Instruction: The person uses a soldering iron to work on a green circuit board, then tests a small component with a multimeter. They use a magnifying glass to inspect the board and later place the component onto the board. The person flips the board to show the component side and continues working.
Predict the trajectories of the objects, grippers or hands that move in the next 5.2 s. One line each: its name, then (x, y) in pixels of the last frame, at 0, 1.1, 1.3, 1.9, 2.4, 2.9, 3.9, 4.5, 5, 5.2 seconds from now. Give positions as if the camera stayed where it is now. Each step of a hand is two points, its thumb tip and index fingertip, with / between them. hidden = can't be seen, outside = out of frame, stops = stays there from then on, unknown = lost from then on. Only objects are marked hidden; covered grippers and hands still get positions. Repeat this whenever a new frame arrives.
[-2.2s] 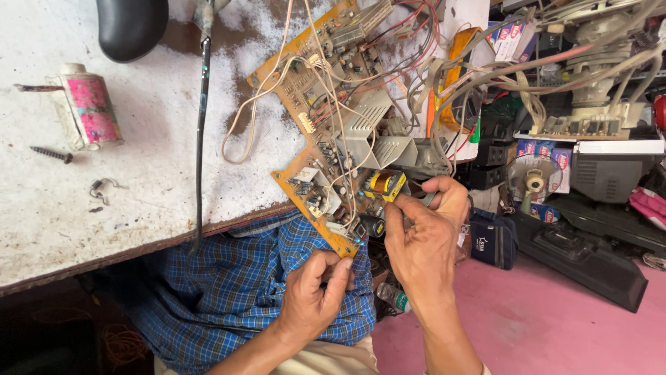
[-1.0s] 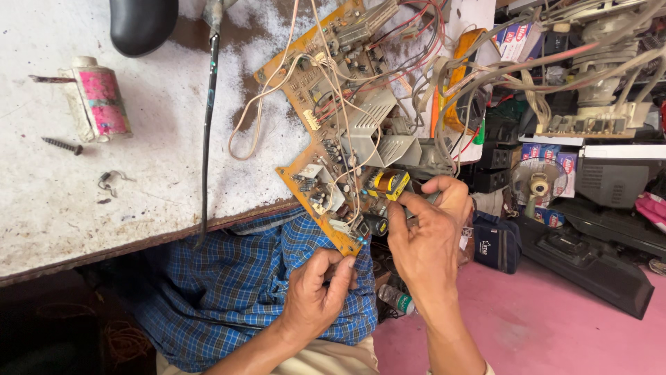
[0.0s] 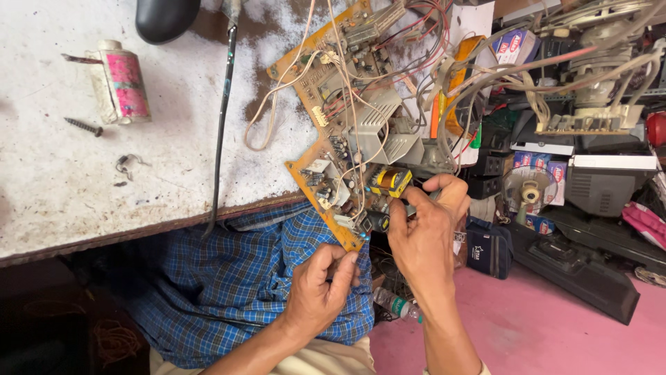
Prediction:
tiny electronic component with wire legs: hidden hidden hidden hidden hidden hidden hidden (409, 221) (402, 195) hidden
right hand: (394, 203)/(400, 194) (393, 200)/(403, 196) (392, 201)/(402, 196) (389, 202)/(396, 189) (391, 201)/(397, 192) (392, 204)/(399, 198) (399, 203)/(404, 196) (415, 227)/(420, 220) (410, 205)/(413, 198) (403, 203)/(409, 195)

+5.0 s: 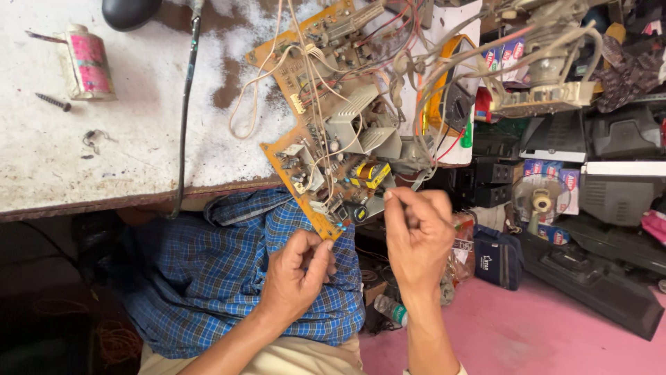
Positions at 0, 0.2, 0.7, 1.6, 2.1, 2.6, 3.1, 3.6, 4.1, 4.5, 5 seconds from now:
large green and tan circuit board: (336, 121) (338, 120) (344, 123) (345, 124) (344, 125) (343, 125) (340, 125) (344, 127) (337, 124) (332, 118) (351, 125)
left hand: (329, 247)/(322, 252) (332, 248)/(324, 254) (333, 251)/(324, 255) (331, 251)/(322, 254) (331, 252)/(322, 255) (330, 251)/(321, 256) (333, 253)/(323, 257) (330, 251)/(321, 256) (331, 252)/(323, 256) (326, 252)/(312, 254) (361, 238)/(376, 197)
right hand: (392, 198)/(395, 191) (384, 196)/(390, 188) (379, 194)/(381, 185) (379, 195)/(381, 183) (378, 194)/(380, 184) (377, 195)/(382, 186) (375, 196)/(383, 189) (372, 196)/(383, 188) (375, 195)/(378, 189) (438, 201)/(434, 189) (435, 224)/(431, 214)

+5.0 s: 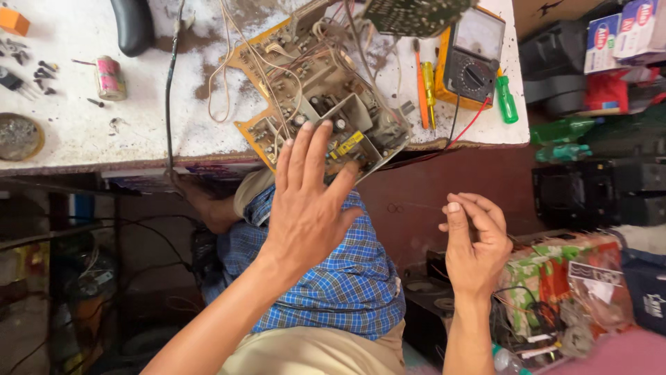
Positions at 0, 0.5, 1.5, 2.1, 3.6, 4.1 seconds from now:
large green and tan circuit board: (317, 102) (318, 104) (293, 106) (311, 87) (309, 86) (306, 95)
left hand: (355, 216)/(353, 167) (349, 191)/(355, 161) (207, 143)/(224, 105) (224, 107)/(249, 94) (226, 107)/(251, 95) (223, 104)/(242, 82)
right hand: (454, 204)/(452, 195) (461, 215)/(460, 204) (418, 186)/(419, 173) (376, 138)/(393, 116) (405, 171)/(413, 164) (11, 235)/outside

